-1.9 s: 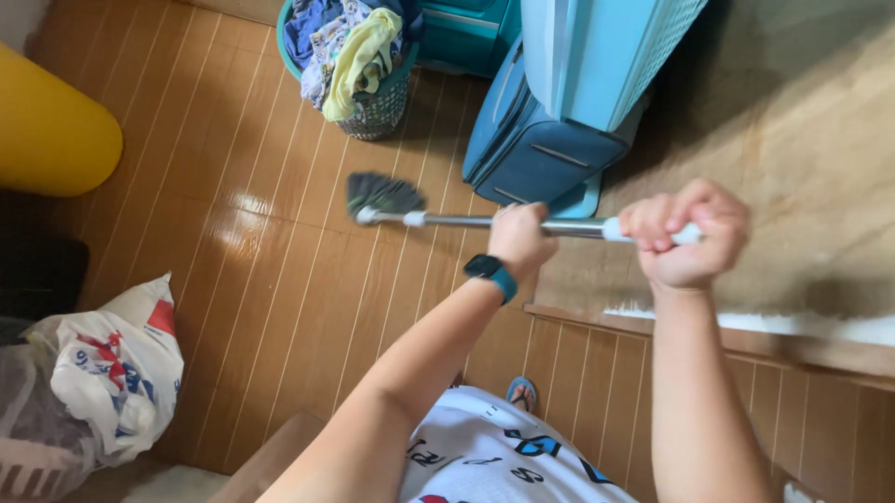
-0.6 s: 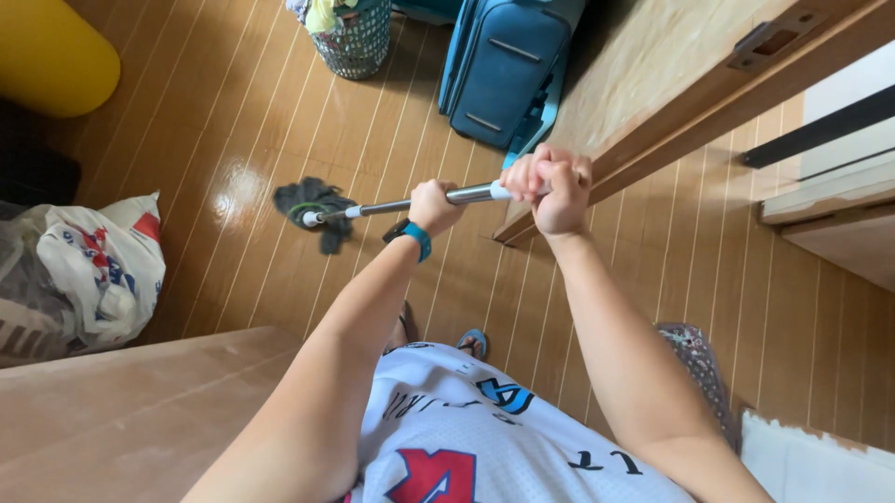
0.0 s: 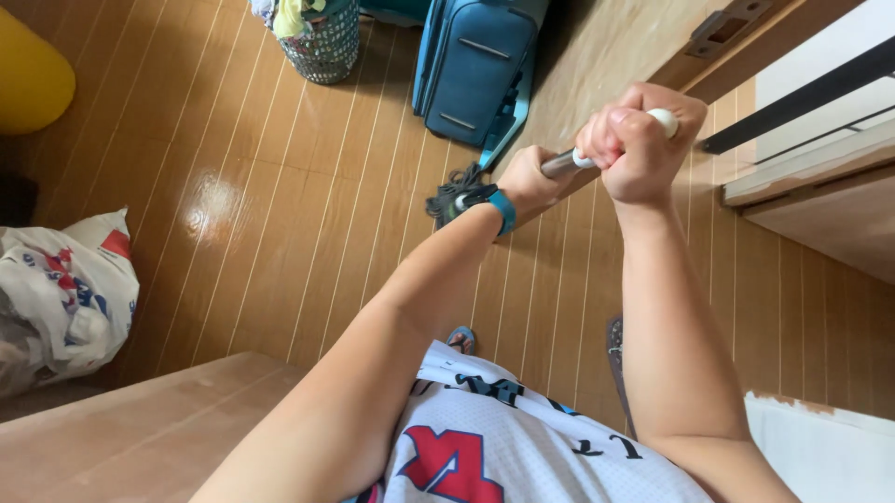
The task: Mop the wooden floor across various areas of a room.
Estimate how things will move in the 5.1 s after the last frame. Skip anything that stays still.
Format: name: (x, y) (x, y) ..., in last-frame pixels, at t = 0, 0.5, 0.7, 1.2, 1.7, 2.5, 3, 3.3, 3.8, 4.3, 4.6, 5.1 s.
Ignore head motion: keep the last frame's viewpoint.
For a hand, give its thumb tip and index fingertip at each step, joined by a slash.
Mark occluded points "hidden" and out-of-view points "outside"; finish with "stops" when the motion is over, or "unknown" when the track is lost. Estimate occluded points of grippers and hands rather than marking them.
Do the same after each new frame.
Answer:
string mop with metal handle: (552, 166) (302, 188) (335, 170) (274, 184) (270, 261) (300, 164) (84, 232) outside outside outside (140, 289) (188, 301)
wooden door with round metal knob: (126, 440) (126, 440) (126, 440) (126, 440) (126, 440) (126, 440) (126, 440) (136, 501) (273, 368) (171, 191) stops
left hand: (579, 175)/(563, 181) (379, 175)/(373, 177) (422, 156)/(422, 155) (352, 192)/(341, 186) (337, 242)/(330, 247) (366, 144)/(363, 148) (145, 199)/(121, 200) (156, 295)/(158, 310) (196, 287)/(205, 304) (20, 220)/(18, 230) (140, 286)/(143, 290) (188, 297)/(187, 303)
right hand: (627, 111)/(629, 149) (405, 130)/(411, 156) (485, 84)/(484, 103) (382, 147)/(387, 163) (353, 169)/(362, 181) (395, 59)/(405, 72) (65, 98)/(61, 96) outside outside outside outside (8, 225)/(24, 211)

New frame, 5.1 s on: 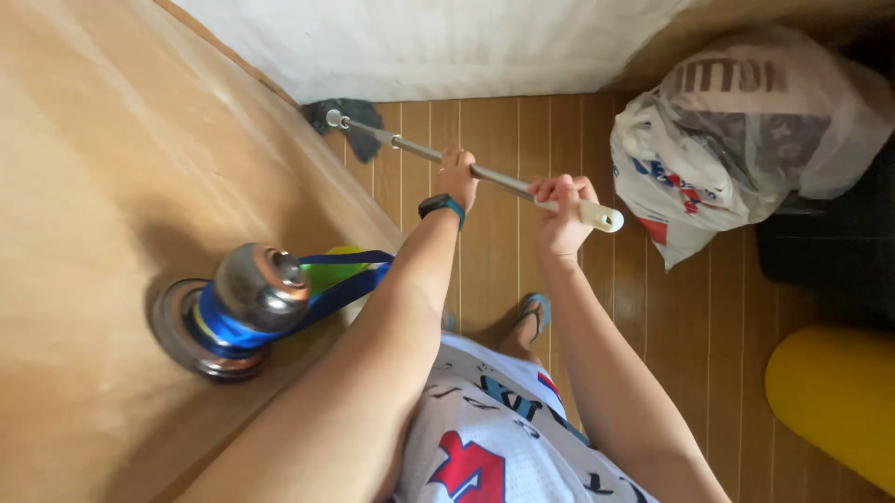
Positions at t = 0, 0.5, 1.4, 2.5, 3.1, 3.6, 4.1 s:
string mop with metal handle: (431, 154) (669, 202) (710, 223) (594, 260) (704, 236) (693, 278) (674, 288)
left hand: (476, 167)/(472, 161) (740, 226)/(725, 226) (779, 231)/(772, 237) (646, 234)/(638, 240) (767, 240)/(753, 241) (778, 274)/(763, 267) (774, 270)/(756, 268)
right hand: (565, 176)/(564, 197) outside outside (840, 272)/(854, 293) outside outside outside

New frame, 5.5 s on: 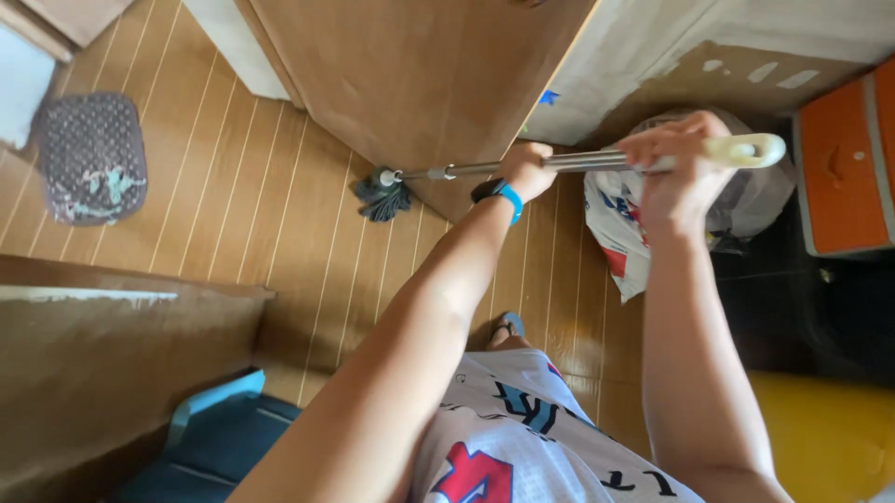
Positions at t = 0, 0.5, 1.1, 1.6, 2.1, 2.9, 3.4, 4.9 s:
string mop with metal handle: (487, 168) (526, 107) (464, 207) (580, 151) (496, 293) (509, 220) (388, 148) (268, 86)
left hand: (552, 162)/(548, 168) (589, 99)/(582, 98) (500, 184)/(494, 181) (650, 121)/(646, 118) (522, 255)/(518, 252) (535, 192)/(524, 191) (428, 119)/(424, 120) (323, 83)/(317, 86)
right hand: (671, 138)/(678, 148) (722, 12)/(724, 17) (595, 93)/(585, 105) (781, 52)/(784, 71) (627, 204)/(620, 205) (630, 131)/(634, 136) (486, 11)/(485, 20) outside

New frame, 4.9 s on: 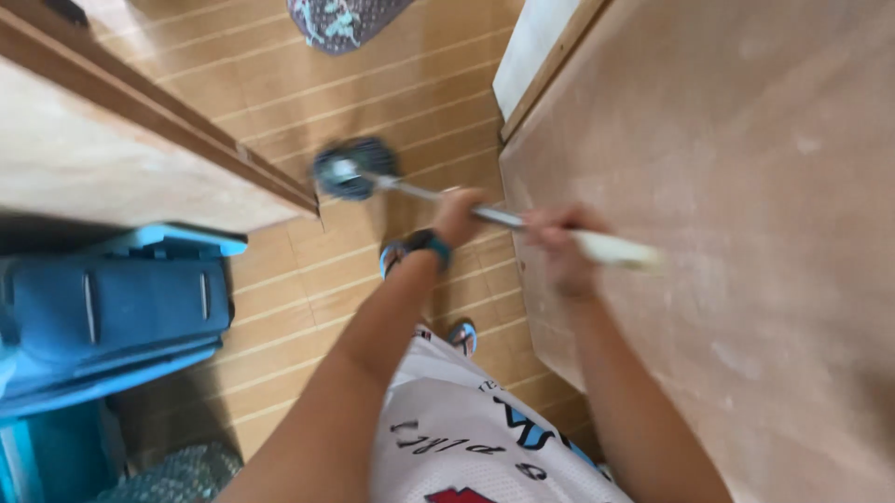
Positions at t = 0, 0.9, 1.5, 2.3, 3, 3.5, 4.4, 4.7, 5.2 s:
string mop with metal handle: (431, 196) outside (389, 28) (295, 66) outside outside (308, 15) (313, 32) (325, 44)
gray patterned floor mat with frayed patch: (347, 17) (347, 17) (347, 17) (347, 17) (347, 17) (347, 17) (347, 17) (360, 11) (429, 43)
left hand: (486, 216)/(479, 213) (494, 34)/(483, 29) (465, 56)/(469, 53) (375, 97)/(368, 96) outside (310, 19)/(302, 24) outside (356, 6)/(358, 5) (371, 31)/(375, 31)
right hand: (550, 230)/(553, 236) outside outside (403, 24)/(403, 22) outside outside (383, 34)/(380, 41) (377, 30)/(377, 40) (445, 67)/(452, 70)

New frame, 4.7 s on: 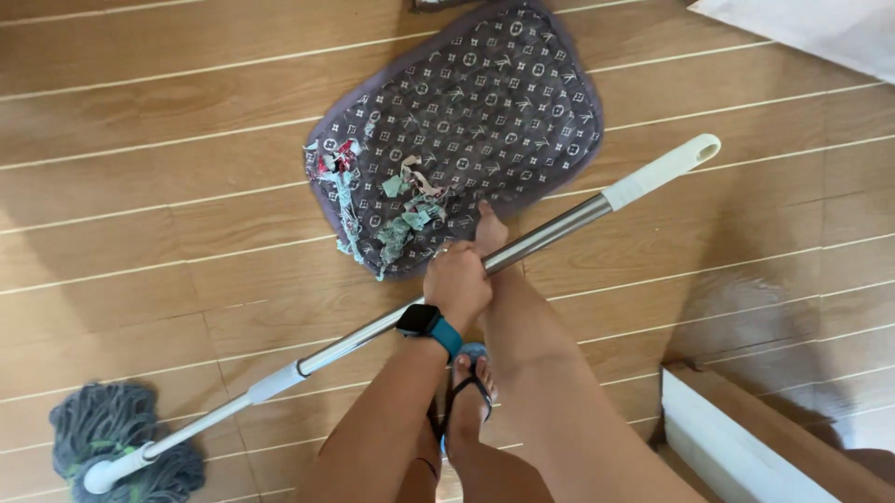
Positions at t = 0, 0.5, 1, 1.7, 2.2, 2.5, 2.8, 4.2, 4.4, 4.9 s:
string mop with metal handle: (380, 327) (410, 427) outside hidden hidden hidden hidden hidden hidden hidden
gray patterned floor mat with frayed patch: (454, 136) (581, 277) (600, 321) stops
left hand: (479, 272)/(482, 264) (512, 392)/(519, 388) (516, 469)/(479, 456) outside outside outside outside unknown
right hand: (484, 204)/(476, 209) (605, 352)/(611, 349) outside unknown

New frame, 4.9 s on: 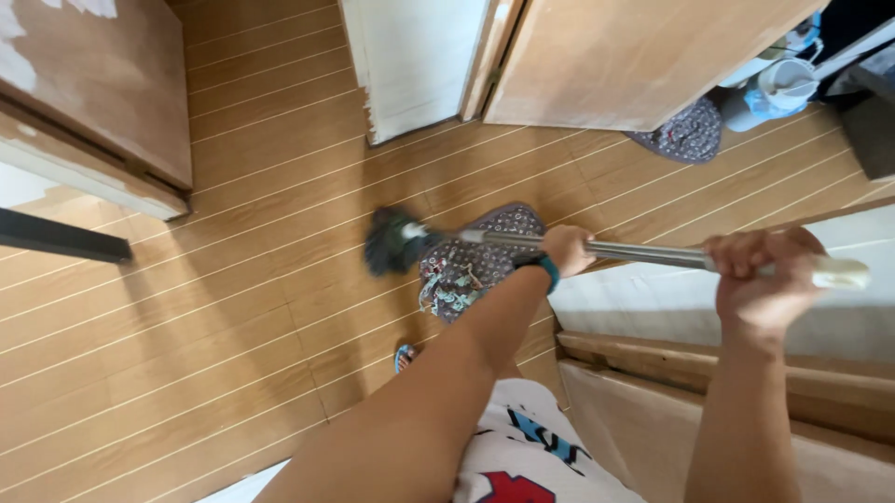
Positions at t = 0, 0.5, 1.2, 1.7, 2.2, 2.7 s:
string mop with metal handle: (524, 240) (441, 236) (296, 158) (209, 40) outside outside
left hand: (595, 253)/(590, 250) (520, 244)/(512, 238) (359, 159)/(354, 151) (245, 67)/(249, 71) (210, 3)/outside outside
right hand: (773, 237)/(765, 273) (652, 227)/(650, 252) (393, 55)/(400, 75) (165, 20)/(179, 19) (128, 11)/outside outside

